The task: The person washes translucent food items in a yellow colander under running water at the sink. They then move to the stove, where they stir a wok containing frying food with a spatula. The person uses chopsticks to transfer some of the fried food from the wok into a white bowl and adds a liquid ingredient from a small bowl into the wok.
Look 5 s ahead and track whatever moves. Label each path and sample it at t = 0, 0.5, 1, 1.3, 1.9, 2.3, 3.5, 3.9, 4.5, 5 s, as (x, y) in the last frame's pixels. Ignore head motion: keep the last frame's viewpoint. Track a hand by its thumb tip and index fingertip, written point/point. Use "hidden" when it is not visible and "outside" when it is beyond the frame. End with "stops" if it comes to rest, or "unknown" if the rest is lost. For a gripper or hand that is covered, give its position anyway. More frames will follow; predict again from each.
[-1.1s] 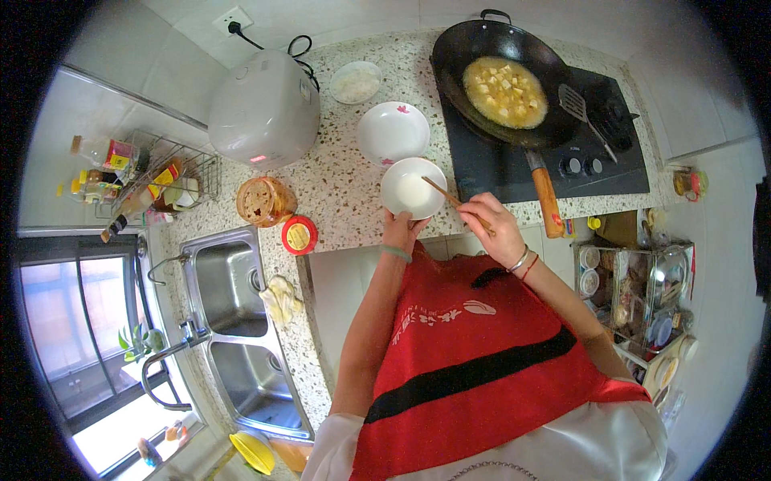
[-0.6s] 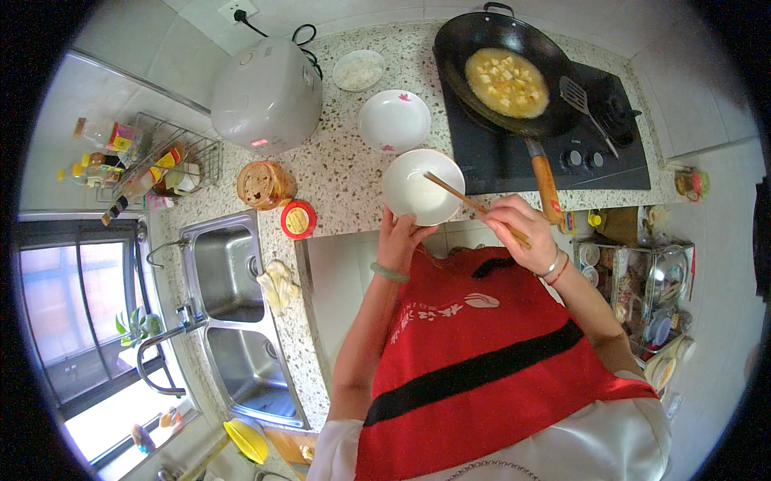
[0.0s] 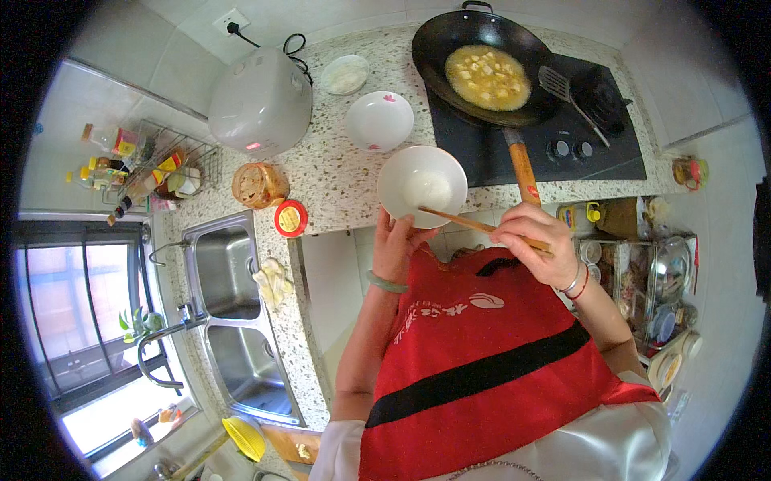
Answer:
small white bowl: (422, 186) (432, 188) (437, 185) (434, 184) (442, 179) (446, 176) (484, 151) (484, 139) (484, 105) (487, 99)
wooden chopsticks: (484, 227) (492, 229) (499, 210) (505, 224) (519, 199) (518, 193) (570, 169) (574, 157) (564, 142) (556, 112)
left hand: (409, 215)/(402, 194) (416, 216)/(410, 193) (420, 214)/(412, 189) (420, 212)/(410, 187) (427, 208)/(417, 182) (430, 203)/(421, 179) (472, 179)/(461, 158) (473, 165)/(462, 146) (468, 121)/(464, 111) (468, 108)/(467, 102)
right hand: (501, 240)/(499, 233) (514, 244)/(511, 235) (518, 227)/(514, 220) (530, 238)/(525, 231) (538, 221)/(536, 215) (538, 212)/(534, 205) (585, 187)/(584, 178) (589, 175)/(587, 168) (578, 154)/(574, 147) (574, 128)/(569, 121)

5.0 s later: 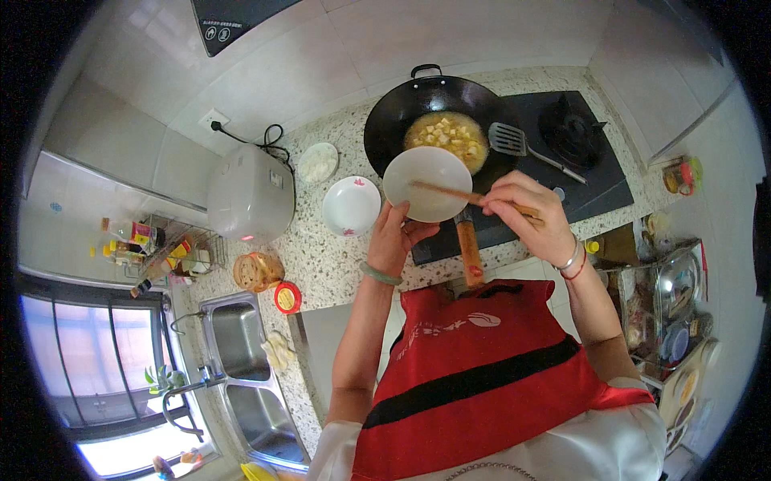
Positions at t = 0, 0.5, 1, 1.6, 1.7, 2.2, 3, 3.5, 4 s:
small white bowl: (426, 184) (414, 166) (414, 150) (414, 131) (411, 129) (402, 139) (422, 118) (402, 132) (442, 128)
wooden chopsticks: (475, 197) (468, 186) (471, 165) (471, 153) (473, 154) (489, 159) (507, 169) (504, 170) (514, 177)
left hand: (405, 201)/(411, 189) (395, 185)/(399, 174) (395, 165)/(393, 157) (402, 139)/(390, 134) (401, 137)/(387, 132) (393, 146)/(379, 140) (414, 123)/(397, 117) (395, 139)/(376, 131) (432, 133)/(413, 122)
right hand: (495, 209)/(490, 201) (482, 200)/(481, 191) (487, 174)/(486, 167) (485, 163)/(483, 156) (487, 164)/(486, 157) (506, 166)/(503, 162) (523, 176)/(520, 172) (519, 177)/(516, 174) (530, 186)/(527, 183)

